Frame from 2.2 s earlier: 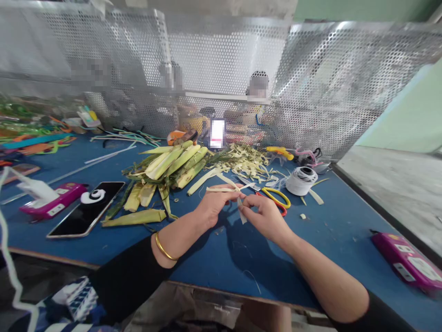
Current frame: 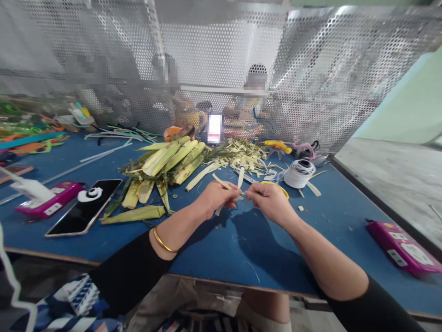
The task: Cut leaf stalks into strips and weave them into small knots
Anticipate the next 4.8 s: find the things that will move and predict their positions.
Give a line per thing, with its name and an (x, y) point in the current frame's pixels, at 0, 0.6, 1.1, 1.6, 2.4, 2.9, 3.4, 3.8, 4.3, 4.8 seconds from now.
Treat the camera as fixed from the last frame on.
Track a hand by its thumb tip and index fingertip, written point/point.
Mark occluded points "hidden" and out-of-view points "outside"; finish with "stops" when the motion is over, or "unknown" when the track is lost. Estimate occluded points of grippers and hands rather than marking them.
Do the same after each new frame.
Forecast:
pale leaf-strip knot: (239, 191) (236, 190) (243, 187) (244, 183) (241, 184) (234, 185) (247, 206) (237, 190) (234, 186) (237, 189)
left hand: (243, 193)/(239, 193) (246, 188)/(239, 191) (238, 174)/(245, 183) (239, 171)/(245, 185) (245, 188)/(245, 184) (240, 184)/(239, 181) (261, 206)/(253, 219) (244, 186)/(245, 192) (235, 181)/(238, 178) (242, 190)/(249, 186)
right hand: (246, 192)/(249, 203) (251, 185)/(250, 192) (246, 189)/(245, 192) (251, 186)/(249, 191) (243, 190)/(248, 198) (240, 195)/(249, 205) (243, 189)/(251, 195) (242, 195)/(243, 202) (240, 196)/(240, 202) (238, 201)/(230, 204)

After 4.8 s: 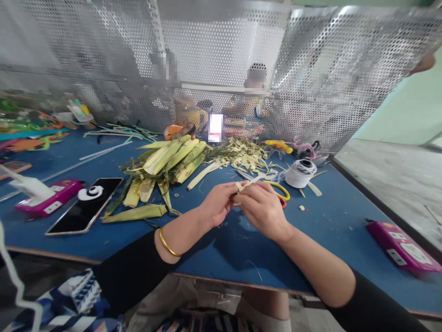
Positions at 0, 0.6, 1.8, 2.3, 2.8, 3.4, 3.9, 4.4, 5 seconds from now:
left hand: (245, 189)/(251, 186) (246, 185)/(245, 187) (246, 188)/(245, 188) (251, 196)/(248, 198) (247, 187)/(244, 189) (245, 186)/(242, 187) (249, 188)/(246, 190) (249, 191)/(247, 195) (250, 196)/(250, 200)
right hand: (240, 200)/(233, 203) (249, 185)/(251, 191) (242, 198)/(236, 194) (252, 186)/(254, 193) (251, 184)/(251, 181) (258, 187)/(247, 187) (254, 180)/(252, 183) (249, 187)/(247, 188) (248, 189)/(250, 189)

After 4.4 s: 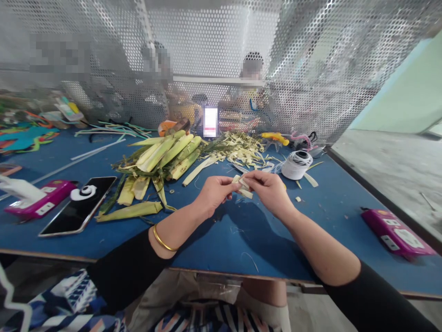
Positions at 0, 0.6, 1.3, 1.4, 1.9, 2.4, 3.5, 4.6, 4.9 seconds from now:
pale leaf-strip knot: (241, 184) (241, 187) (240, 188) (240, 190) (242, 201) (241, 200) (246, 201) (243, 194) (244, 196)
left hand: (244, 185)/(243, 188) (245, 189)/(246, 194) (243, 191)/(241, 199) (243, 192)/(239, 201) (244, 201)/(233, 208) (242, 201)/(236, 206) (247, 207)/(239, 212) (251, 191)/(245, 198) (250, 194)/(245, 201)
right hand: (244, 180)/(242, 182) (244, 183)/(245, 183) (244, 186)/(243, 181) (243, 185)/(241, 186) (243, 195)/(243, 196) (245, 191)/(241, 195) (244, 181)/(247, 183) (242, 180)/(248, 189) (245, 182)/(249, 188)

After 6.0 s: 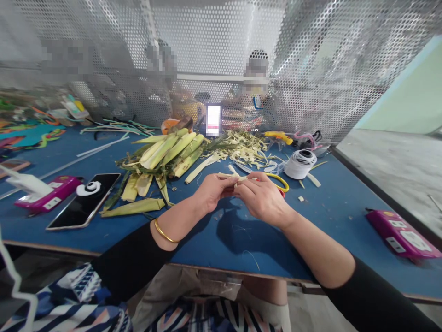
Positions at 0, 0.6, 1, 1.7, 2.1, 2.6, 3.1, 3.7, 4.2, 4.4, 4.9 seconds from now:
pale leaf-strip knot: (236, 179) (236, 178) (241, 182) (246, 194) (247, 199) (247, 197) (249, 196) (245, 188) (238, 176) stops
left hand: (244, 179)/(240, 183) (238, 170)/(239, 180) (246, 183)/(241, 187) (253, 191)/(248, 198) (257, 200)/(247, 203) (257, 193)/(244, 202) (256, 195)/(243, 202) (249, 187)/(241, 192) (245, 180)/(245, 178) (246, 181)/(243, 179) (245, 180)/(240, 176)
right hand: (240, 191)/(237, 198) (245, 180)/(246, 185) (249, 182)/(252, 189) (244, 178)/(250, 187) (243, 181)/(243, 179) (240, 181)/(246, 187) (248, 173)/(250, 181) (248, 182)/(251, 189) (239, 186)/(245, 195) (238, 189)/(243, 198) (242, 194)/(248, 201)

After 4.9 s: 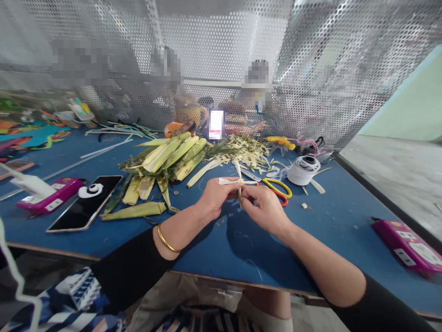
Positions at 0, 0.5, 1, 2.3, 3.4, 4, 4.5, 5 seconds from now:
pale leaf-strip knot: (240, 183) (238, 180) (240, 186) (248, 202) (238, 179) (239, 188) (237, 179) (237, 183)
left hand: (248, 186)/(243, 181) (241, 183)/(241, 181) (245, 182)/(241, 184) (256, 204)/(248, 212) (242, 181)/(240, 176) (245, 186)/(243, 189) (238, 177)/(239, 177) (240, 178)/(240, 183)
right hand: (245, 200)/(251, 207) (246, 186)/(248, 185) (242, 196)/(247, 204) (246, 185)/(251, 192) (235, 194)/(240, 208) (253, 176)/(258, 182) (248, 182)/(245, 180) (243, 187)/(241, 195)

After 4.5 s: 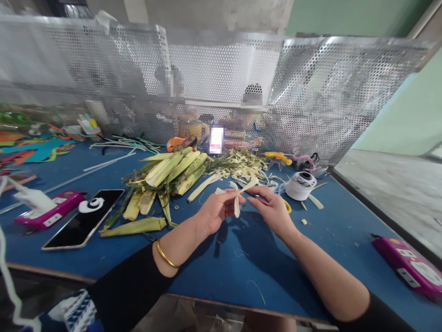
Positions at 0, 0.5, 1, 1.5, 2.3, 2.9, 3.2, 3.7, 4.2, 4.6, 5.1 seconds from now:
pale leaf-strip knot: (238, 194) (238, 198) (239, 193) (242, 199) (242, 203) (240, 194) (243, 195) (240, 199) (239, 201) (236, 197) (247, 214)
left hand: (239, 192)/(240, 193) (241, 194)/(241, 198) (238, 193)/(242, 193) (243, 199)/(243, 199) (249, 201)/(246, 205) (231, 180)/(240, 191) (232, 187)/(244, 191) (247, 196)/(246, 200) (246, 198)/(244, 203) (242, 193)/(239, 198) (255, 213)/(252, 219)
right hand: (249, 197)/(246, 196) (244, 203)/(242, 210) (245, 200)/(244, 206) (242, 204)/(238, 209) (253, 194)/(252, 199) (255, 188)/(256, 196) (246, 203)/(251, 209) (245, 204)/(242, 207) (247, 204)/(248, 213) (247, 202)/(248, 211) (251, 195)/(251, 202)

